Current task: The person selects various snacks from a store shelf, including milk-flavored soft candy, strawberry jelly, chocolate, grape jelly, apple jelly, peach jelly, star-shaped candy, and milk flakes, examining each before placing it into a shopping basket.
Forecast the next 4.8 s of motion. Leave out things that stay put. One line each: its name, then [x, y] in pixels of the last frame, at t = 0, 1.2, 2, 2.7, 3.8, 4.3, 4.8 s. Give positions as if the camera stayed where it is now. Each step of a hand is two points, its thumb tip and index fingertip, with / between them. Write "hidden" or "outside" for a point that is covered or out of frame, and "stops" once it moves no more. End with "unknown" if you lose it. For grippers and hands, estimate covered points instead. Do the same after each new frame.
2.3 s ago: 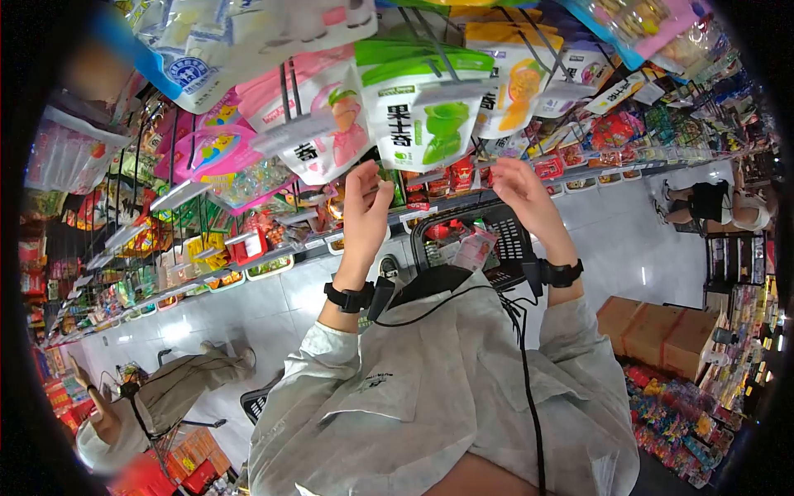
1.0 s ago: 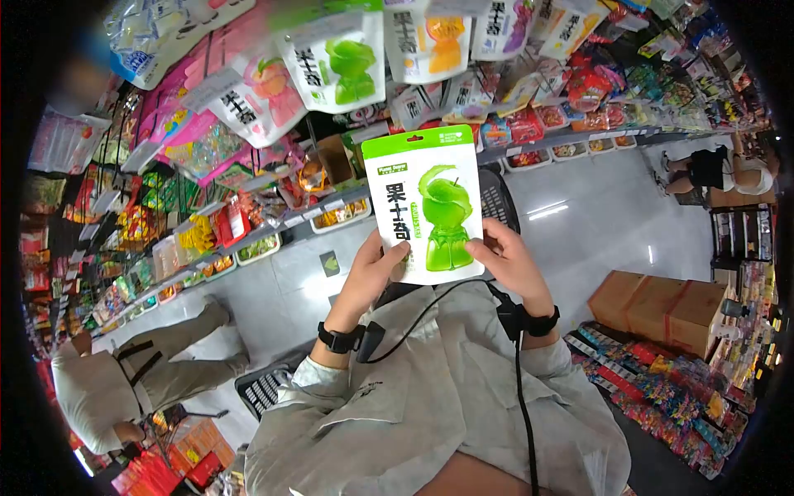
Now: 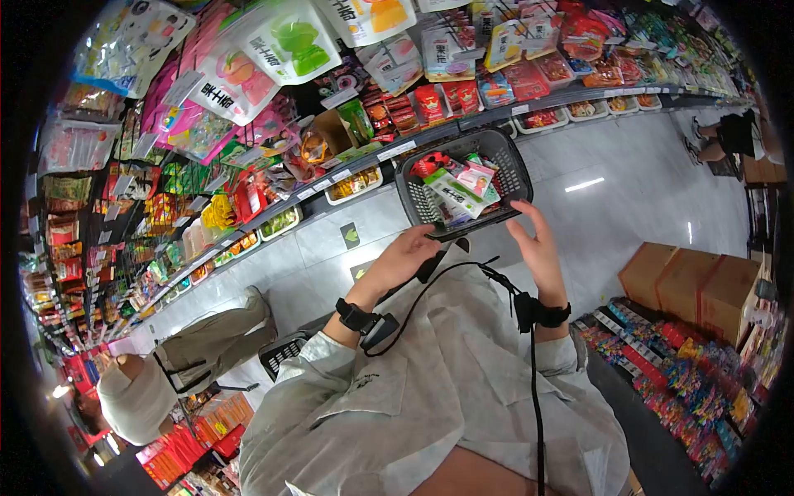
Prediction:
green apple jelly pouch: [288, 40] [288, 40] [288, 40] [288, 57] [319, 212] [446, 229] [447, 226]
left hand: [437, 246]/[435, 230] [280, 250]/[290, 243] [264, 143]/[267, 134] [271, 103]/[270, 88] [308, 239]/[321, 230] [419, 263]/[423, 242] [429, 248]/[443, 246]
right hand: [510, 222]/[515, 205] [306, 230]/[307, 219] [317, 88]/[330, 68] [324, 70]/[323, 68] [348, 246]/[358, 235] [470, 285]/[476, 266] [469, 302]/[460, 280]

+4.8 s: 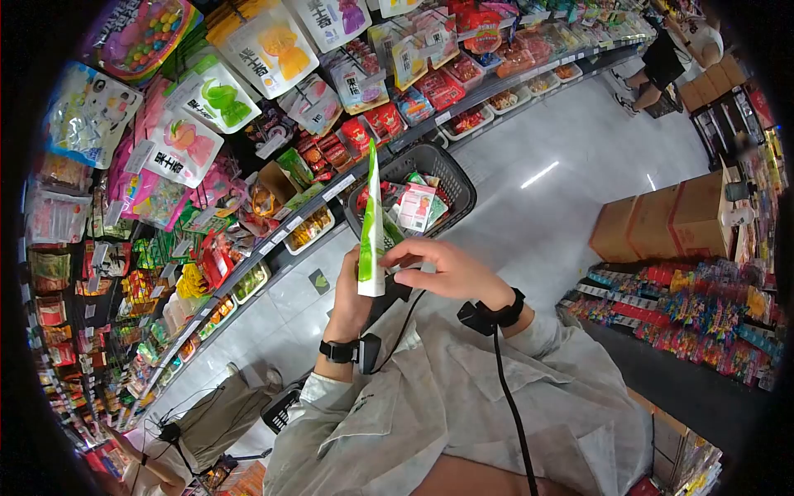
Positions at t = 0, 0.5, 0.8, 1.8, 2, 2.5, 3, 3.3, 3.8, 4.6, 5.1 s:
green apple jelly pouch: [371, 223] [375, 203] [349, 200] [390, 223] stops
pink and white peach jelly pouch: [177, 146] [177, 146] [177, 146] [177, 146] [177, 146] [177, 146] [177, 146] [177, 146] [177, 146] [165, 175] [166, 218]
left hand: [362, 248]/[376, 245] [346, 234]/[350, 227] [336, 237]/[330, 223] [359, 248]/[364, 241] [364, 269]/[369, 260] [318, 274]/[327, 269] [234, 295]/[240, 289] [225, 298]/[231, 293] [186, 228]/[187, 221] [172, 206]/[171, 195] [182, 255]/[183, 240]
right hand: [400, 278]/[387, 262] [407, 221]/[397, 207] [396, 224]/[389, 210] [423, 220]/[419, 210] [425, 221]/[420, 215] [463, 179]/[460, 177] [317, 179]/[321, 175] [255, 186]/[256, 184] [206, 151]/[210, 134] [194, 170]/[193, 161] [197, 221]/[197, 211]

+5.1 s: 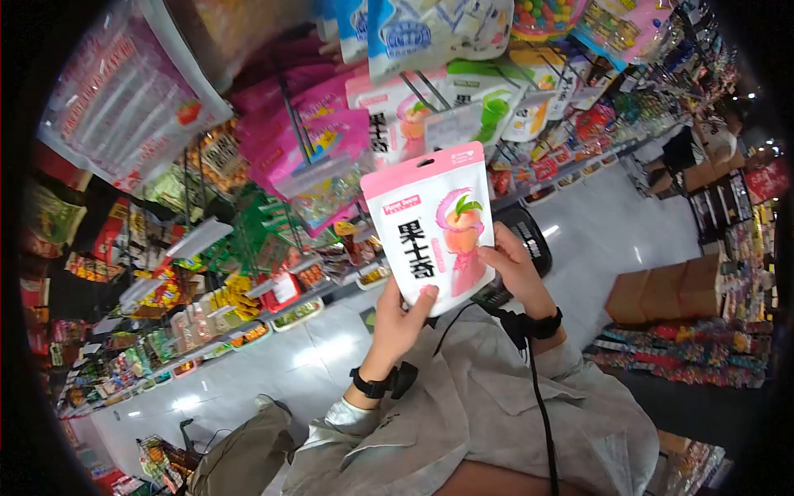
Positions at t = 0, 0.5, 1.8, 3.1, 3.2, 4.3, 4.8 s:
pink and white peach jelly pouch: [433, 231] [443, 283] [632, 297] [498, 260] stops
left hand: [433, 290]/[421, 266] [459, 295]/[490, 307] [604, 305]/[602, 303] [600, 272]/[598, 266] [602, 274]/[601, 269] [485, 379]/[489, 371] [453, 398]/[457, 392]
right hand: [479, 250]/[474, 237] [524, 335]/[515, 313] [637, 319]/[631, 305] [623, 246]/[613, 229] [624, 243]/[615, 224] [604, 252]/[602, 248] [522, 279]/[517, 275]

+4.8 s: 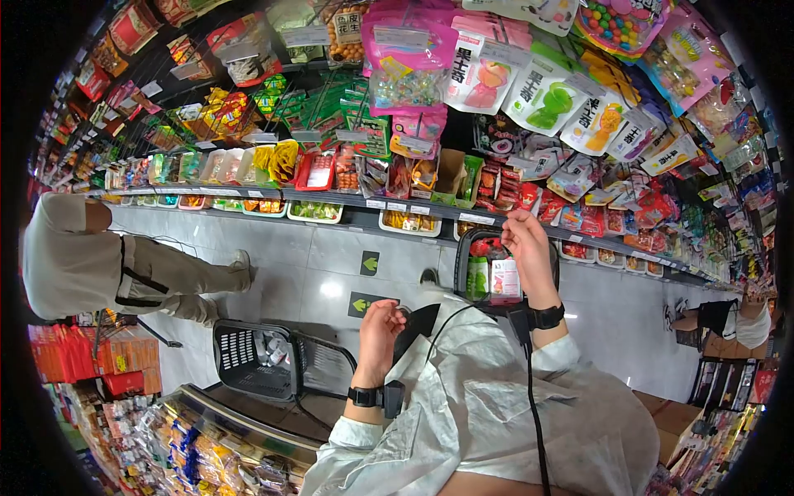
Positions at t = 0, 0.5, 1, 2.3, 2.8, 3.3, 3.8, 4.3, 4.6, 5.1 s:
bright pink star candy bag: [409, 64] [409, 64] [407, 67] [445, 157] [520, 261] [529, 258] [523, 269] [525, 283] [541, 280] [512, 279]
left hand: [387, 305]/[394, 303] [391, 189]/[399, 189] [383, 114]/[372, 109] [394, 182]/[393, 182] [487, 263]/[488, 263] [535, 274]/[551, 296] [527, 263]/[529, 269] [499, 277]/[500, 274] [518, 271]/[517, 272] [561, 285]/[564, 289]
right hand: [512, 222]/[510, 217] [494, 141]/[490, 140] [448, 88]/[453, 69] [478, 180]/[473, 183] [545, 293]/[546, 285] [572, 311]/[565, 297] [571, 300]/[566, 287] [540, 310]/[556, 302] [557, 309]/[563, 298] [616, 308]/[618, 298]

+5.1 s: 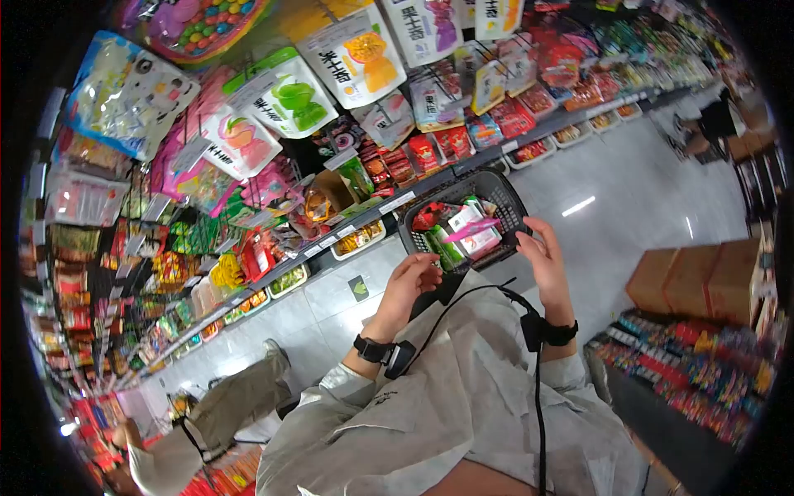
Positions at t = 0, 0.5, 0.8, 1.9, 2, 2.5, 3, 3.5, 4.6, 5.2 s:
blue milk flakes bag: [130, 97] [130, 97] [130, 97] [130, 97] [130, 97] [130, 97] [152, 93] [181, 114] [461, 252] [473, 238]
left hand: [423, 262]/[437, 259] [413, 289]/[423, 288] [400, 300]/[412, 300] [259, 328]/[262, 323] [256, 323]/[259, 319] [172, 224]/[159, 199] [139, 185]/[133, 168] [136, 252]/[130, 233] [421, 338]/[448, 341] [425, 334]/[438, 317]
right hand: [524, 239]/[526, 220] [484, 220]/[479, 217] [518, 207]/[522, 200] [263, 221]/[264, 215] [253, 223]/[253, 218] [188, 149]/[186, 104] [185, 123]/[188, 91] [166, 212]/[164, 181] [462, 423]/[474, 382] [533, 355]/[538, 320]

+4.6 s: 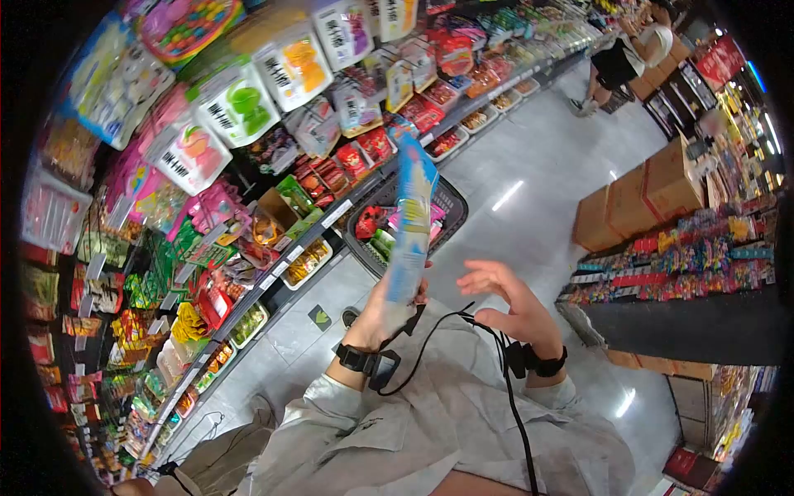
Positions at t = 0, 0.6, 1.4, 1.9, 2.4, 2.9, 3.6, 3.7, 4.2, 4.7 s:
blue milk flakes bag: [409, 223] [416, 217] [372, 236] stops
blue milk flakes bag: [118, 81] [118, 81] [118, 81] [118, 81] [118, 81] [118, 81] [86, 110] [81, 122] [180, 225] [206, 258]
left hand: [402, 257]/[428, 261] [404, 254]/[410, 246] [294, 296]/[305, 293] [233, 323]/[237, 316] [172, 281]/[177, 274] [112, 145]/[100, 148] [84, 177]/[83, 166] [78, 197]/[76, 181] [191, 290]/[192, 271] [236, 286]/[249, 284]
right hand: [476, 317]/[468, 269] [508, 236]/[498, 209] [363, 284]/[354, 271] [252, 300]/[246, 290] [174, 186]/[170, 171] [151, 100]/[158, 59] [137, 134]/[143, 96] [133, 155]/[139, 110] [215, 273]/[215, 245] [246, 346]/[230, 310]

